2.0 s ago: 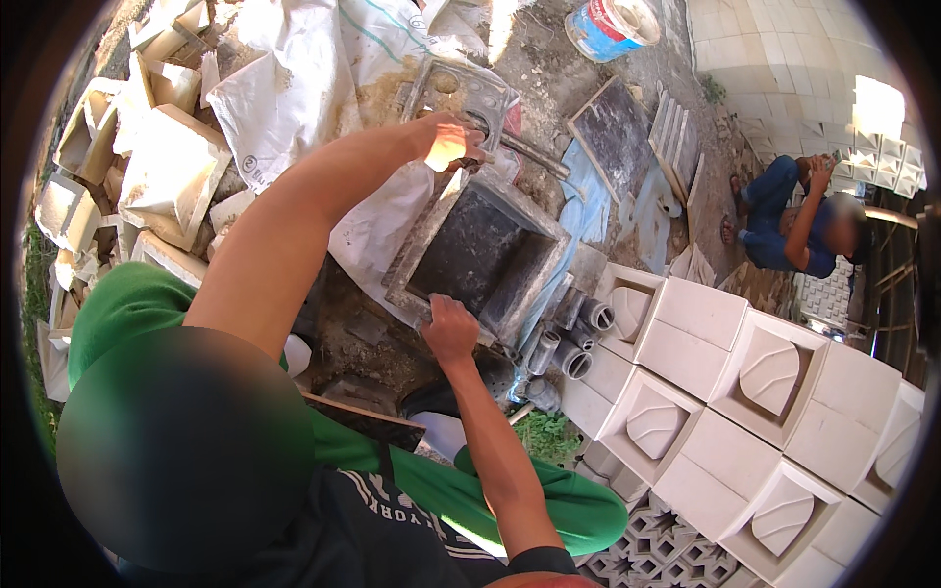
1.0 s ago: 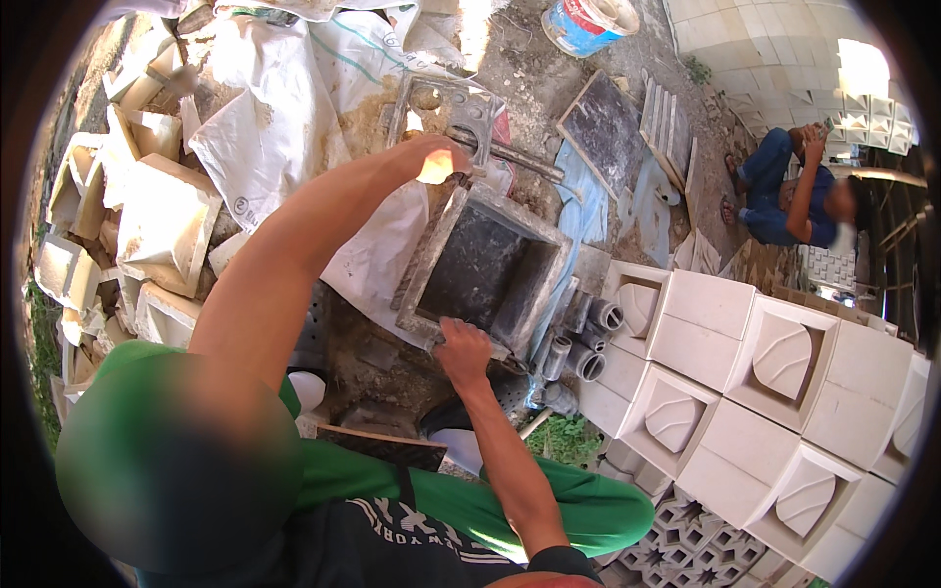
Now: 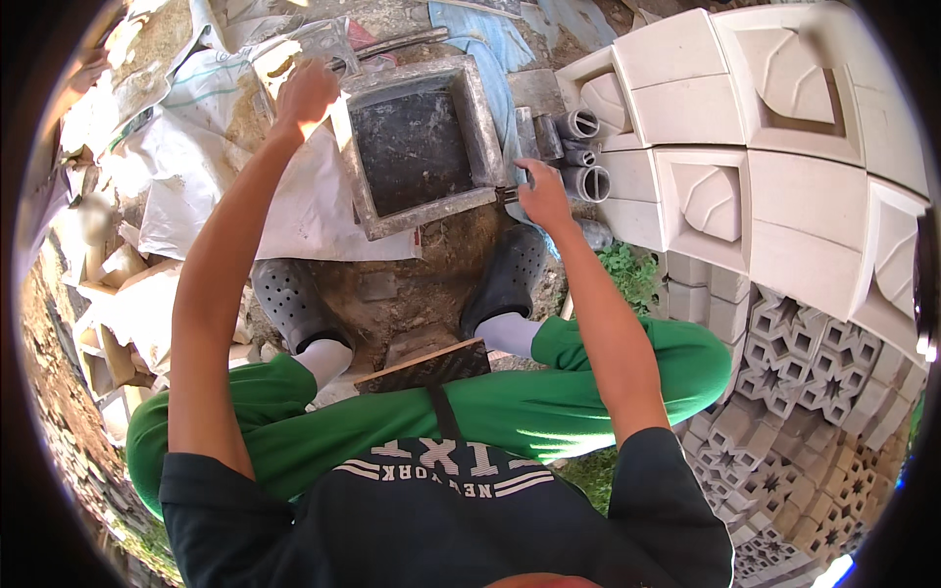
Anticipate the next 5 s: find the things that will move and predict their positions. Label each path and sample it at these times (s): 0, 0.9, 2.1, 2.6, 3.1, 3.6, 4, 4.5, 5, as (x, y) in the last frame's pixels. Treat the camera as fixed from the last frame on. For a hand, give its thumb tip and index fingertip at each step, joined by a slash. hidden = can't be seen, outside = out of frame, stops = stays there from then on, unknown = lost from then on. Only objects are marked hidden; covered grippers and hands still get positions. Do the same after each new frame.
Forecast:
square metal mold box: (418, 147) (420, 127) (403, 138) (407, 143) (405, 148) (411, 144) (425, 152) (407, 147) (410, 145)
left hand: (333, 82)/(332, 68) (462, 197)/(493, 161) (379, 59)/(367, 64) (402, 90)/(386, 54) (397, 91)/(378, 72) (405, 102)/(391, 57) (491, 154)/(497, 132) (495, 155)/(467, 146) (500, 161)/(480, 151)
right hand: (524, 184)/(518, 162) (475, 206)/(479, 186) (447, 219)/(474, 165) (398, 215)/(401, 217) (403, 222)/(403, 224) (400, 215)/(398, 208) (432, 211)/(464, 207) (430, 185)/(436, 198) (443, 199)/(448, 208)

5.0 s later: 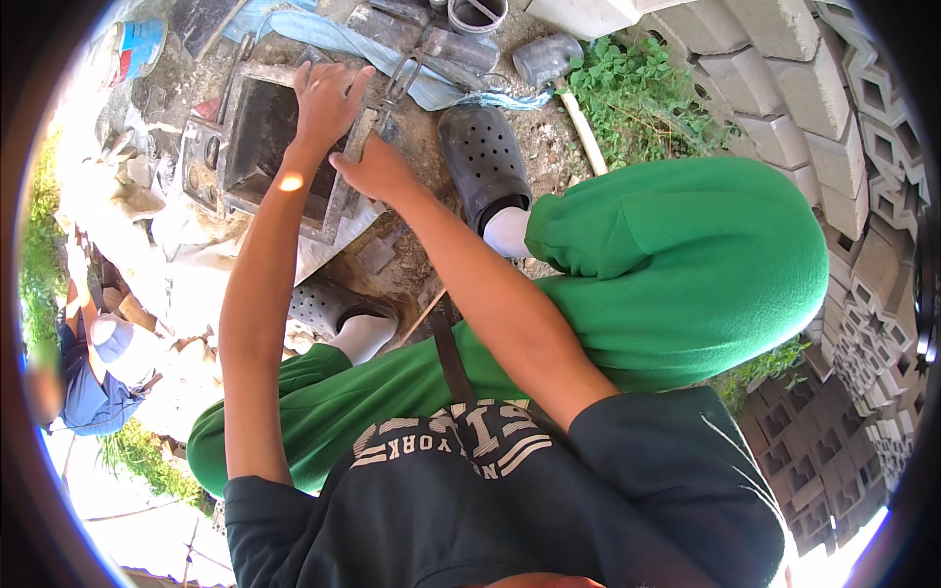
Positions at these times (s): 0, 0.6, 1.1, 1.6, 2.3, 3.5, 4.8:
square metal mold box: (287, 147) (290, 136) (296, 149) (313, 142) (318, 146) (292, 164) (285, 160)
left hand: (376, 74)/(359, 80) (391, 110)/(366, 79) (392, 149)/(359, 106) (260, 192)/(245, 205) (288, 188)/(290, 191) (288, 180)/(275, 181) (230, 163)/(247, 153)
right hand: (358, 152)/(383, 146) (403, 87)/(387, 71) (410, 132)/(389, 107) (434, 102)/(392, 78) (315, 82)/(328, 42) (270, 145)/(261, 131) (278, 148)/(263, 141)

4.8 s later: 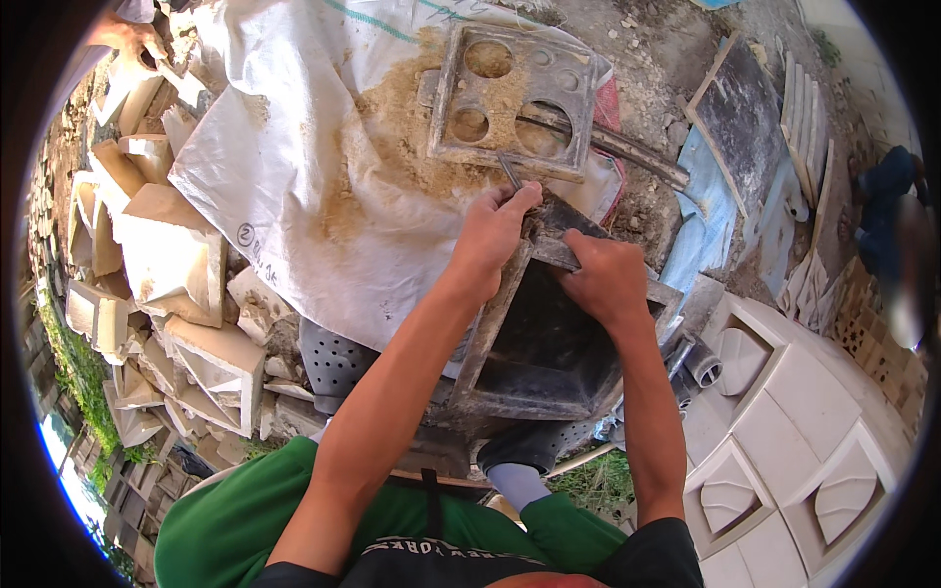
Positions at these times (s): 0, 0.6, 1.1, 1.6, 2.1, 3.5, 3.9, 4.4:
left hand: (536, 179)/(544, 198) (505, 182)/(521, 198) (515, 220)/(515, 212) (510, 202)/(513, 198) (511, 179)/(523, 185) (501, 235)/(509, 203) (493, 238)/(496, 192) (495, 186)/(487, 194)
right hand: (556, 267)/(571, 248) (557, 264)/(566, 240) (538, 213)/(532, 196) (533, 205)/(528, 194) (531, 202)/(529, 190) (546, 220)/(571, 216) (550, 220)/(574, 215) (555, 224)/(574, 213)

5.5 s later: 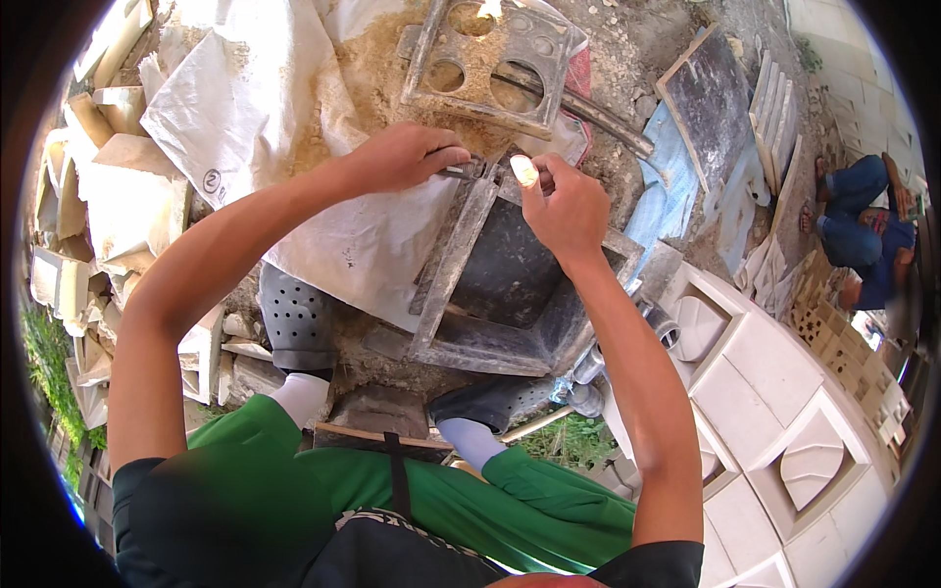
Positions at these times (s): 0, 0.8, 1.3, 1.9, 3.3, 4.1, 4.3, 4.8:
square metal mold box: (515, 273) (513, 264) (510, 270) (519, 267) (511, 262) (503, 250) (520, 265) (530, 262)
left hand: (475, 157)/(463, 149) (478, 225)/(455, 198) (475, 224)/(454, 197) (469, 271)/(447, 239) (524, 365)/(557, 342) (462, 220)/(448, 187) (481, 225)/(477, 191) (474, 152)/(451, 150)
right hand: (525, 177)/(537, 170) (538, 206)/(571, 172) (530, 218)/(561, 190) (594, 278)/(619, 261) (542, 330)/(540, 320) (566, 274)/(598, 238) (582, 287)/(616, 254) (602, 276)/(622, 269)

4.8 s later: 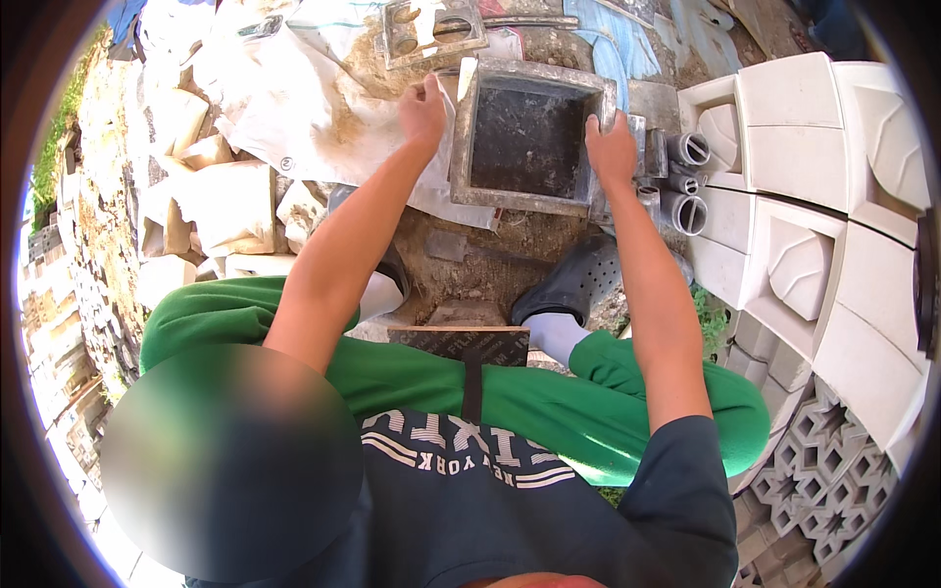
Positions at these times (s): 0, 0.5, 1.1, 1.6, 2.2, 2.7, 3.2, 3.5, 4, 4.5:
square metal plate with round holes: (434, 29) (424, 19) (403, 28) (305, 52) (332, 77) (312, 80) (338, 77) (307, 89) (427, 174) (543, 165)
left hand: (439, 78)/(432, 91) (387, 42)/(391, 51) (374, 35)/(380, 53) (296, 49)/(281, 70) (338, 70)/(319, 88) (325, 54)/(309, 77) (346, 70)/(327, 95) (311, 68)/(293, 90) (458, 101)/(400, 99) (518, 150)/(523, 138)
right hand: (591, 117)/(614, 111) (591, 119)/(615, 119) (589, 118)/(612, 116) (590, 112)/(611, 113) (589, 112)/(606, 116) (587, 109)/(603, 116) (585, 108)/(601, 113) (584, 109)/(602, 114) outside (560, 173)/(582, 149)

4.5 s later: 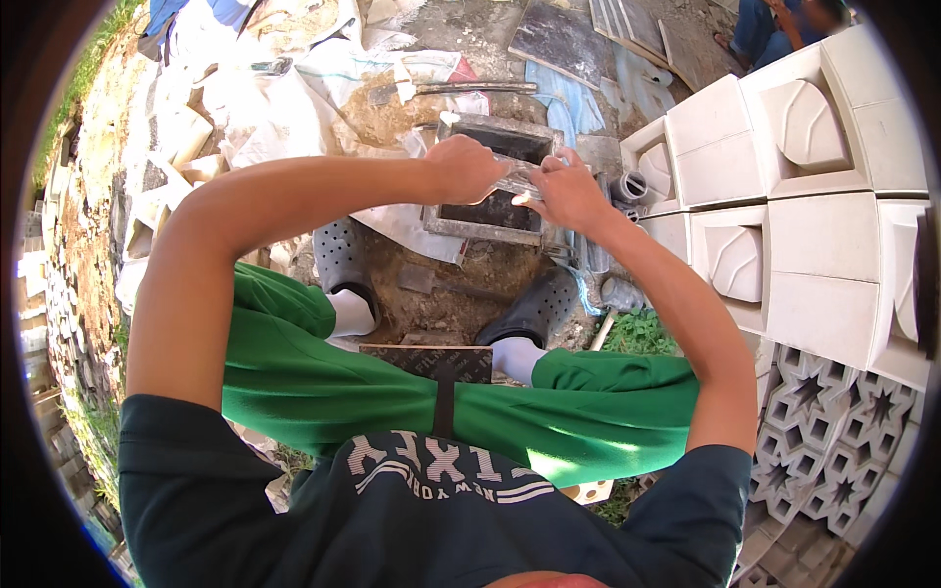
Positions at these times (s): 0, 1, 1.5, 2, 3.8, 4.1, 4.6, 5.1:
square metal plate with round holes: (507, 176) (495, 151) (501, 169) (498, 173) (490, 184) stops
left hand: (488, 183)/(493, 175) (517, 142)/(501, 120) (524, 161)/(506, 145) (527, 152)/(509, 122) (453, 161)/(440, 158) (448, 157)/(436, 155) unknown
right hand: (522, 204)/(540, 187) (538, 152)/(549, 132) (541, 164)/(542, 147) (533, 154)/(535, 127) (496, 188)/(493, 160) (481, 195)/(496, 172) (483, 192)/(496, 168) (554, 171)/(587, 158)

